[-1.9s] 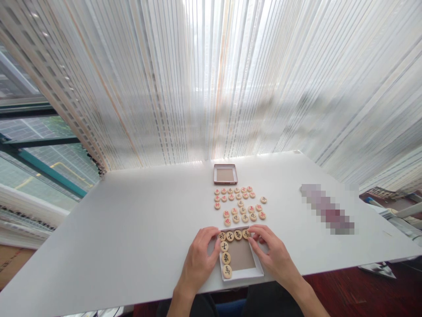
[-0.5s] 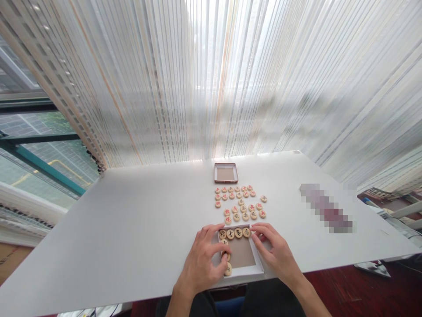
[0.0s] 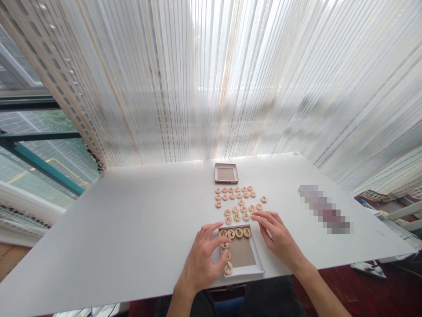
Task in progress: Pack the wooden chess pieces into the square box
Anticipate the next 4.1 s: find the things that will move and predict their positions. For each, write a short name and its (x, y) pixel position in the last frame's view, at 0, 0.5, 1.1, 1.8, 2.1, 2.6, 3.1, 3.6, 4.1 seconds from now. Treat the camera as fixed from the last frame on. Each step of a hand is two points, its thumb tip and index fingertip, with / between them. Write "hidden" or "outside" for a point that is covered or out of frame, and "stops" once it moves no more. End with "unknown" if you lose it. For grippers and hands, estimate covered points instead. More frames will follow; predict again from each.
round wooden chess piece with black character: (245, 217) (245, 217) (245, 217) (260, 231) (265, 233) (259, 227) (252, 224) stops
left hand: (223, 251)/(231, 243) (222, 249)/(229, 239) (222, 246)/(229, 237) (217, 244)/(226, 233) (217, 245)/(225, 233) (218, 246)/(225, 233) (222, 244)/(226, 233) stops
right hand: (262, 225)/(250, 218) (272, 206)/(267, 194) (260, 220)/(246, 216) (271, 236)/(258, 231) (267, 236)/(261, 232) (262, 233)/(256, 226) (253, 229)/(249, 223) stops

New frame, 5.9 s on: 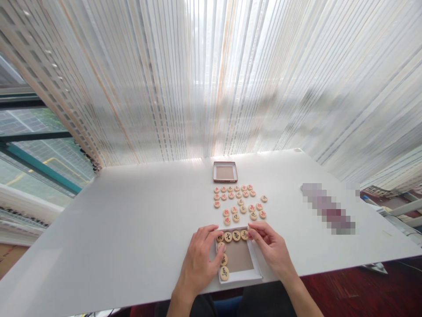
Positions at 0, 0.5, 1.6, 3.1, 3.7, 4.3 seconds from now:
round wooden chess piece with black character: (250, 226) (251, 225) (244, 240) (229, 244) (231, 249) (231, 248)
left hand: (220, 245)/(224, 234) (221, 245)/(223, 234) (244, 251)/(248, 244) (230, 249)/(233, 247) (233, 251)/(236, 252) (234, 250)/(236, 248)
right hand: (251, 231)/(248, 226) (255, 228)/(249, 217) (248, 238)/(245, 243) (252, 234)/(248, 242) stops

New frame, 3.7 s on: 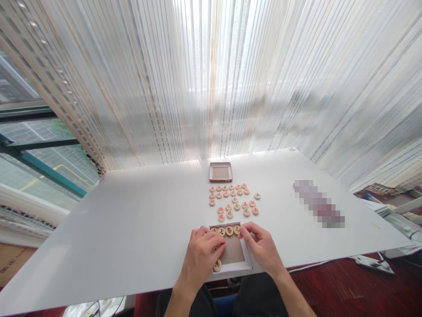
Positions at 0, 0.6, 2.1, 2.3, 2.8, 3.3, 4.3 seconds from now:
left hand: (224, 244)/(227, 245) (225, 243)/(227, 241) (215, 249)/(219, 245) (215, 254)/(221, 254) (211, 242)/(217, 238) (209, 238)/(214, 234) (206, 238)/(213, 232)
right hand: (242, 228)/(240, 237) (241, 228)/(239, 236) (241, 228)/(239, 237) (240, 228)/(239, 236) (240, 227)/(238, 235) (240, 226)/(237, 226) (241, 226)/(233, 219)

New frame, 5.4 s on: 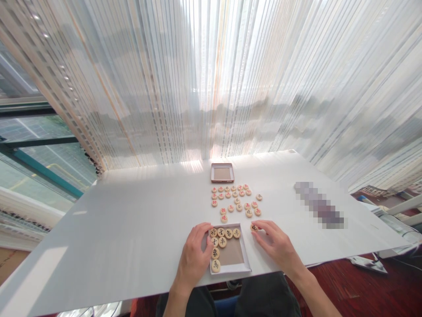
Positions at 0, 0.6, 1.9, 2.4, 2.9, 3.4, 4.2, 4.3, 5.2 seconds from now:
round wooden chess piece with black character: (255, 227) (228, 234) (227, 235) (227, 234) (228, 234) (230, 233) (236, 228) (236, 228) (230, 238)
left hand: (208, 238)/(214, 227) (224, 237)/(226, 230) (225, 239)/(227, 231) (225, 238)/(226, 230) (225, 239)/(227, 230) (225, 241)/(228, 235) (221, 265)/(219, 231) (221, 265)/(219, 231) (224, 264)/(221, 235)
right hand: (257, 232)/(252, 224) (231, 240)/(229, 229) (232, 240)/(228, 232) (233, 239)/(228, 231) (233, 240)/(229, 231) (235, 237)/(231, 229) (239, 231)/(235, 227) (239, 231)/(235, 227) (233, 240)/(228, 239)

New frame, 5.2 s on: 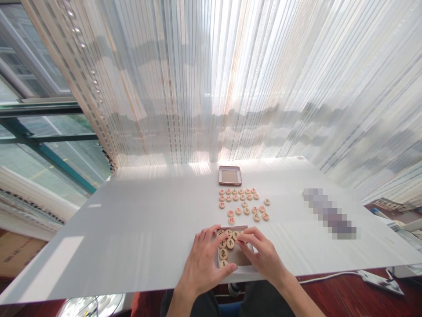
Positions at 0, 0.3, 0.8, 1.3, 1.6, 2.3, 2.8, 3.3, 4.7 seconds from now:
left hand: (231, 265)/(229, 236) (232, 264)/(228, 236) (231, 264)/(228, 237) (230, 263)/(228, 237) (230, 264)/(228, 238) (230, 263)/(227, 237) (230, 263)/(227, 236) (231, 264)/(228, 236) (224, 247)/(223, 232)
right hand: (242, 242)/(236, 240) (244, 245)/(238, 242) (241, 249)/(239, 250) (239, 242)/(240, 246) (247, 245)/(243, 247) (241, 244)/(239, 248) (243, 244)/(241, 243) (247, 234)/(241, 227) (257, 225)/(253, 214)

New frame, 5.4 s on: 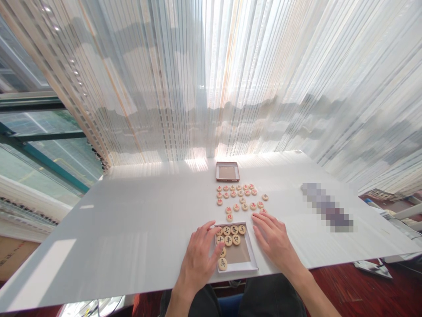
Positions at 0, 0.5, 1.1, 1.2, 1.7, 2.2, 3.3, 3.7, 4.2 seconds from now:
round wooden chess piece with black character: (256, 217) (258, 221) (259, 225) (260, 226) (244, 229) (236, 235) stops
left hand: (220, 242)/(222, 230) (220, 242)/(221, 229) (220, 243)/(221, 230) (220, 243)/(221, 230) (225, 235)/(225, 228) (235, 234)/(235, 233) (235, 240)/(236, 231) stops
right hand: (256, 228)/(251, 219) (261, 229)/(258, 218) (260, 230)/(257, 226) (260, 230)/(257, 224) (247, 237)/(243, 224) (241, 242)/(235, 231) (243, 240)/(239, 230) stops

